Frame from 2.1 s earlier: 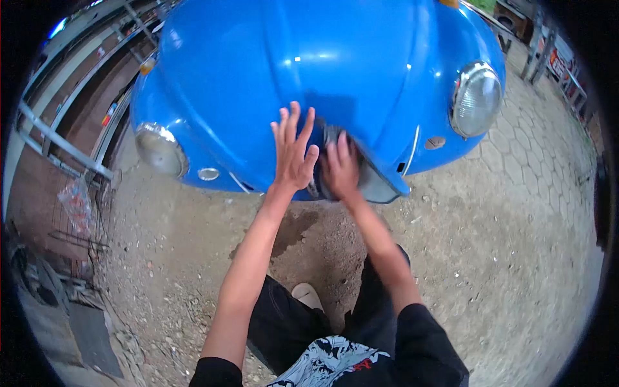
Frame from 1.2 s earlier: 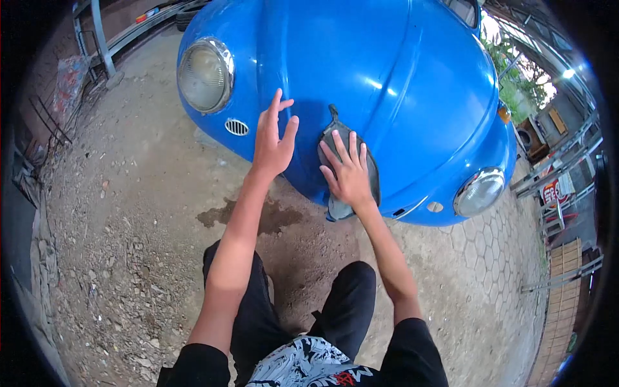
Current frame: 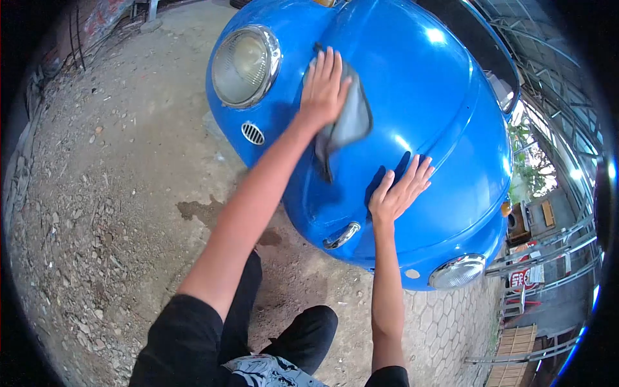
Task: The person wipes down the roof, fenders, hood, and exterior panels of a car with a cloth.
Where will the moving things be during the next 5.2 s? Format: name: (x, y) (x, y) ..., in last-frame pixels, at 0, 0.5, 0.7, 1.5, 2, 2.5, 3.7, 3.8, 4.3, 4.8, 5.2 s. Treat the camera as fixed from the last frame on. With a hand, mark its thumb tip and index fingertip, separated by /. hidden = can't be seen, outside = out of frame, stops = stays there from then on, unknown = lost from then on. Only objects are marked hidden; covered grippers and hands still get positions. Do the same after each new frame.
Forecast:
grey and blue microfiber cloth: (342, 111) (375, 136) (397, 99) (314, 142) (300, 164) (313, 146) (307, 230) (309, 225) (311, 237) (334, 211) (312, 219)
left hand: (351, 79)/(339, 51) (402, 116)/(405, 83) (417, 73)/(416, 49) (327, 115)/(328, 86) (299, 134)/(289, 106) (317, 112)/(306, 83) (308, 217)/(292, 197) (310, 209)/(295, 189) (317, 234)/(304, 211) (345, 211)/(348, 185) (317, 215)/(315, 191)
right hand: (391, 170)/(417, 155) (420, 161)/(435, 148) (428, 166)/(445, 157) (426, 167)/(437, 155) (417, 159)/(431, 150) (415, 159)/(425, 148) (404, 171)/(411, 158) (404, 171)/(411, 158) (405, 172)/(413, 160) (411, 174)/(420, 163) (406, 176)/(417, 165)

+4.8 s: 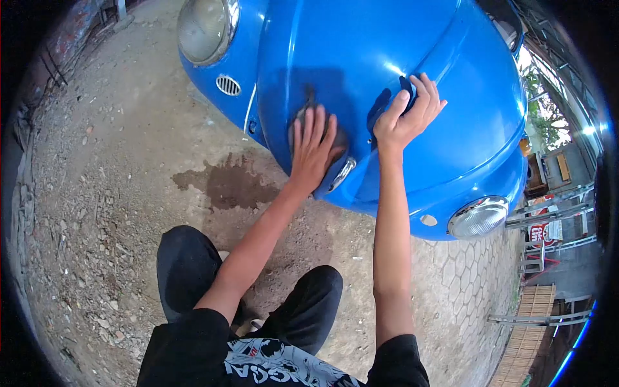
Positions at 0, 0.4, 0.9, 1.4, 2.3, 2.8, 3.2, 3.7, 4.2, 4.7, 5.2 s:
grey and blue microfiber cloth: (322, 147) (301, 161) (313, 149) (277, 80) outside outside outside outside outside outside outside
left hand: (337, 147)/(332, 114) (307, 157)/(298, 128) (324, 148)/(320, 117) (291, 44)/(289, 13) outside outside outside outside (170, 7)/(178, 9) (162, 24)/(170, 28) (136, 24)/(146, 25)
right hand: (401, 87)/(412, 75) (397, 90)/(408, 77) (409, 97)/(418, 80) (399, 94)/(413, 79) outside outside outside outside outside (212, 9)/outside outside

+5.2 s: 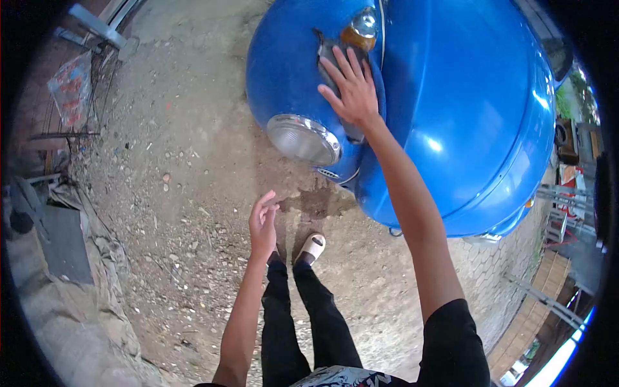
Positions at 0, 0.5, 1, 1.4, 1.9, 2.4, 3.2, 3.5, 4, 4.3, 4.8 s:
grey and blue microfiber cloth: (346, 85) (316, 79) (351, 4) (340, 1) outside outside outside outside (304, 75) (328, 64) (330, 106)
left hand: (272, 205)/(273, 193) (235, 186)/(234, 174) (181, 120)/(184, 116) (248, 31)/(252, 27) outside outside outside outside outside (388, 23)/(409, 10) (387, 34)/(415, 34)
right hand: (318, 87)/(321, 58) (296, 77)/(285, 62) outside outside outside outside outside outside (298, 59)/(323, 55) (340, 53)/(368, 59) (351, 108)/(366, 128)

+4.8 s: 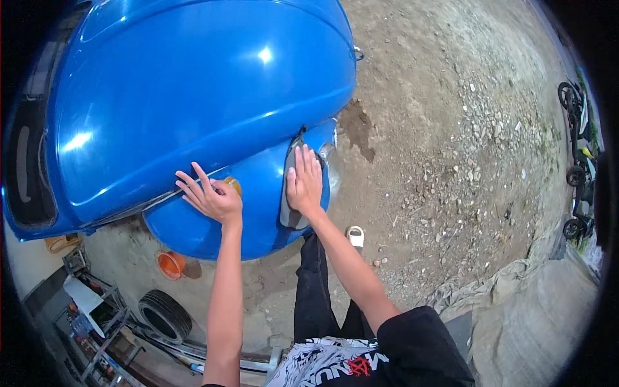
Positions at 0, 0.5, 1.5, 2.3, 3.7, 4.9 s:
grey and blue microfiber cloth: (299, 186) (305, 187) (308, 194) (257, 219) (176, 243) (153, 227)
left hand: (211, 180)/(193, 161) (211, 179)/(192, 160) (211, 179)/(192, 160) (190, 269)/(191, 252) (184, 278)/(184, 272) (150, 266)/(150, 259)
right hand: (292, 169)/(300, 147) (295, 169)/(302, 150) (291, 180)/(294, 159) (238, 204)/(248, 178) (179, 254)/(172, 251) (151, 231)/(146, 222)

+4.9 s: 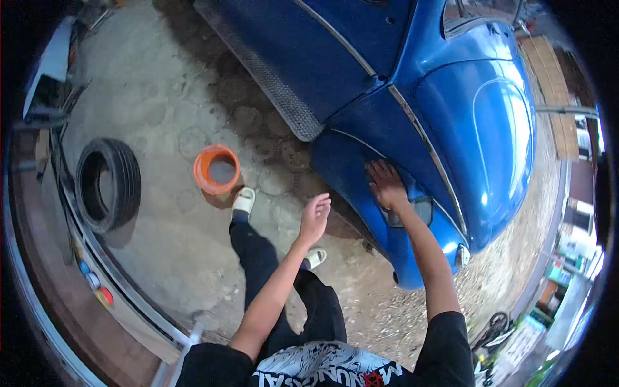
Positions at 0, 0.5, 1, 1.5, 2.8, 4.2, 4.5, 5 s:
grey and blue microfiber cloth: (399, 198) (350, 167) (323, 165) (348, 196) (323, 174) (395, 250) (394, 263) (407, 275)
left hand: (329, 205)/(328, 195) (297, 160)/(300, 153) (301, 143)/(307, 140) (307, 148)/(316, 145) (284, 153)/(287, 150) (357, 198)/(366, 190) (413, 255)/(426, 256) (431, 272)/(440, 274)
right hand: (371, 183)/(370, 166) (330, 145)/(333, 134) (320, 161)/(316, 147) (341, 175)/(348, 164) (316, 165)/(311, 151) (419, 243)/(434, 247) (408, 257)/(421, 266) (420, 285)/(416, 292)

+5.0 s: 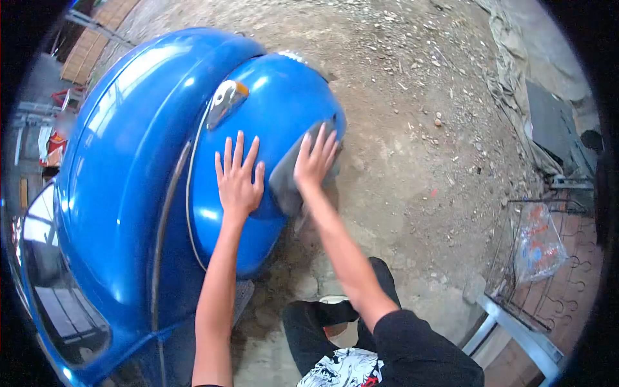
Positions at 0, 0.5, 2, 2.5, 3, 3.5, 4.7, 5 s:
grey and blue microfiber cloth: (300, 170) (329, 148) (297, 67) (284, 63) (290, 66) (292, 53) (325, 108) (338, 114)
left hand: (260, 163)/(256, 139) (255, 161)/(255, 141) (297, 91)/(257, 100) (286, 114)/(269, 111) (288, 110)/(267, 107) (288, 78)/(267, 76) (351, 112)/(336, 122) (361, 136)/(352, 144)
right hand: (305, 137)/(325, 125) (337, 111)/(342, 110) (265, 55)/(263, 51) (249, 58)/(252, 51) (256, 59)/(256, 57) (282, 50)/(267, 51) (334, 123)/(329, 120) (347, 130)/(347, 137)

